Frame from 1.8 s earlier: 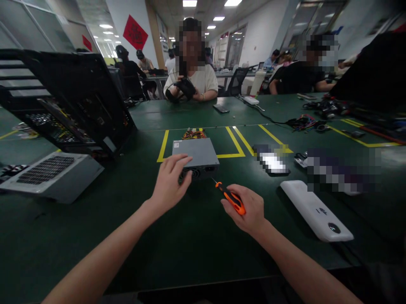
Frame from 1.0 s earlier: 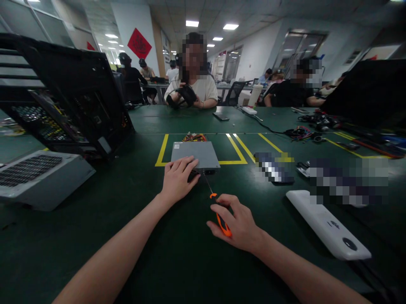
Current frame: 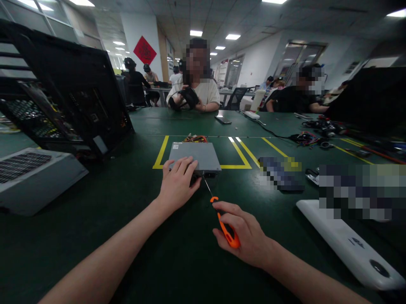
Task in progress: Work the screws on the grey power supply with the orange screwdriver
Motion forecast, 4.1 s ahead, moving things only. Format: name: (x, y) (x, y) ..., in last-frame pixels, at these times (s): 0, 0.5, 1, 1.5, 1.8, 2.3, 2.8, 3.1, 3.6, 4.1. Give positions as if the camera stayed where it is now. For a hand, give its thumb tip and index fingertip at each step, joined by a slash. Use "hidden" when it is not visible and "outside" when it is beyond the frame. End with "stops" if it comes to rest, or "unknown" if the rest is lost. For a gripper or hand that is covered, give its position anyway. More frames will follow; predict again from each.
right hand: (217, 234)/(215, 220) (214, 235)/(213, 227) (215, 235)/(214, 221) (215, 234)/(216, 227) (214, 235)/(213, 221) (214, 234)/(214, 231) (211, 237)/(211, 230) (213, 235)/(212, 230) (213, 238)/(210, 226) (215, 238)/(214, 223)

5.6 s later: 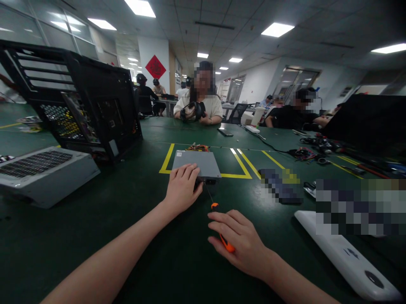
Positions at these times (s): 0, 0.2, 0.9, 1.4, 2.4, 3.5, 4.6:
orange and black screwdriver: (219, 220) (220, 219) (222, 219) (220, 219) (219, 221) (216, 228) (254, 222)
left hand: (201, 182)/(201, 170) (201, 182)/(201, 170) (201, 182)/(202, 170) (201, 182)/(201, 170) (199, 182)/(200, 172) (194, 185)/(195, 174) (212, 206)/(213, 207)
right hand: (214, 238)/(210, 227) (218, 235)/(215, 226) (217, 236)/(217, 223) (216, 236)/(216, 231) (216, 237)/(210, 228) (214, 247)/(208, 239) (264, 212)/(255, 218)

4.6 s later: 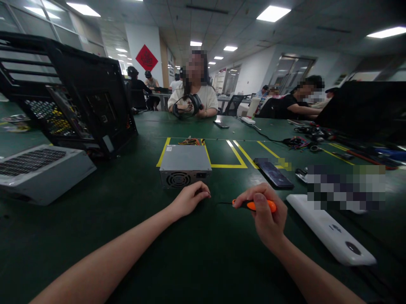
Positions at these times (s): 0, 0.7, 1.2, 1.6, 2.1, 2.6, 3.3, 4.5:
orange and black screwdriver: (247, 204) (253, 217) (247, 221) (241, 219) (238, 209) (234, 206) (222, 212) (225, 212)
left hand: (209, 194)/(210, 196) (211, 196)/(211, 195) (211, 195)/(211, 197) (207, 188)/(210, 185) (207, 187)/(212, 182) (207, 186)/(211, 178) (208, 189)/(213, 185) (201, 188)/(204, 179)
right hand: (256, 194)/(248, 201) (273, 225)/(259, 217) (254, 228)/(249, 225) (244, 232)/(236, 227) (239, 220)/(233, 215) (233, 217)/(228, 212) (219, 228)/(218, 220) (220, 229)/(218, 221)

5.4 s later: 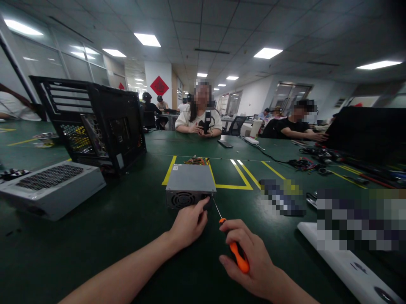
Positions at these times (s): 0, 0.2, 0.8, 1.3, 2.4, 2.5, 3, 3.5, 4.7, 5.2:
orange and black screwdriver: (230, 238) (229, 238) (229, 236) (231, 240) (232, 235) (232, 236) (236, 224) (234, 228) stops
right hand: (226, 255)/(226, 244) (225, 259)/(222, 250) (227, 255)/(226, 250) (225, 258)/(223, 246) (228, 249)/(226, 236) (227, 249)/(229, 241) (239, 237)/(233, 233) (235, 240)/(227, 238) stops

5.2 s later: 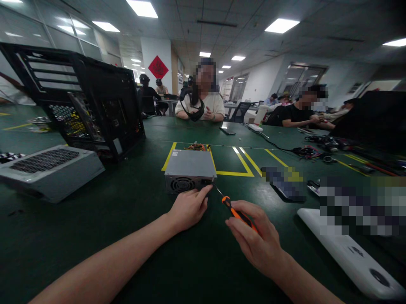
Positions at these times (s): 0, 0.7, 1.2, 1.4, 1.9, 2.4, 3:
orange and black screwdriver: (235, 212) (235, 212) (236, 215) (234, 214) (223, 211) (224, 212) (242, 205)
left hand: (206, 200)/(212, 186) (206, 200)/(212, 185) (207, 201)/(212, 185) (207, 201)/(213, 187) (204, 198)/(207, 197) (196, 189)/(199, 188) (184, 195)/(189, 189)
right hand: (235, 224)/(228, 222) (236, 224)/(228, 218) (237, 227)/(232, 219) (236, 229)/(229, 223) (226, 224)/(217, 221) (227, 224)/(216, 221) (248, 192)/(251, 183)

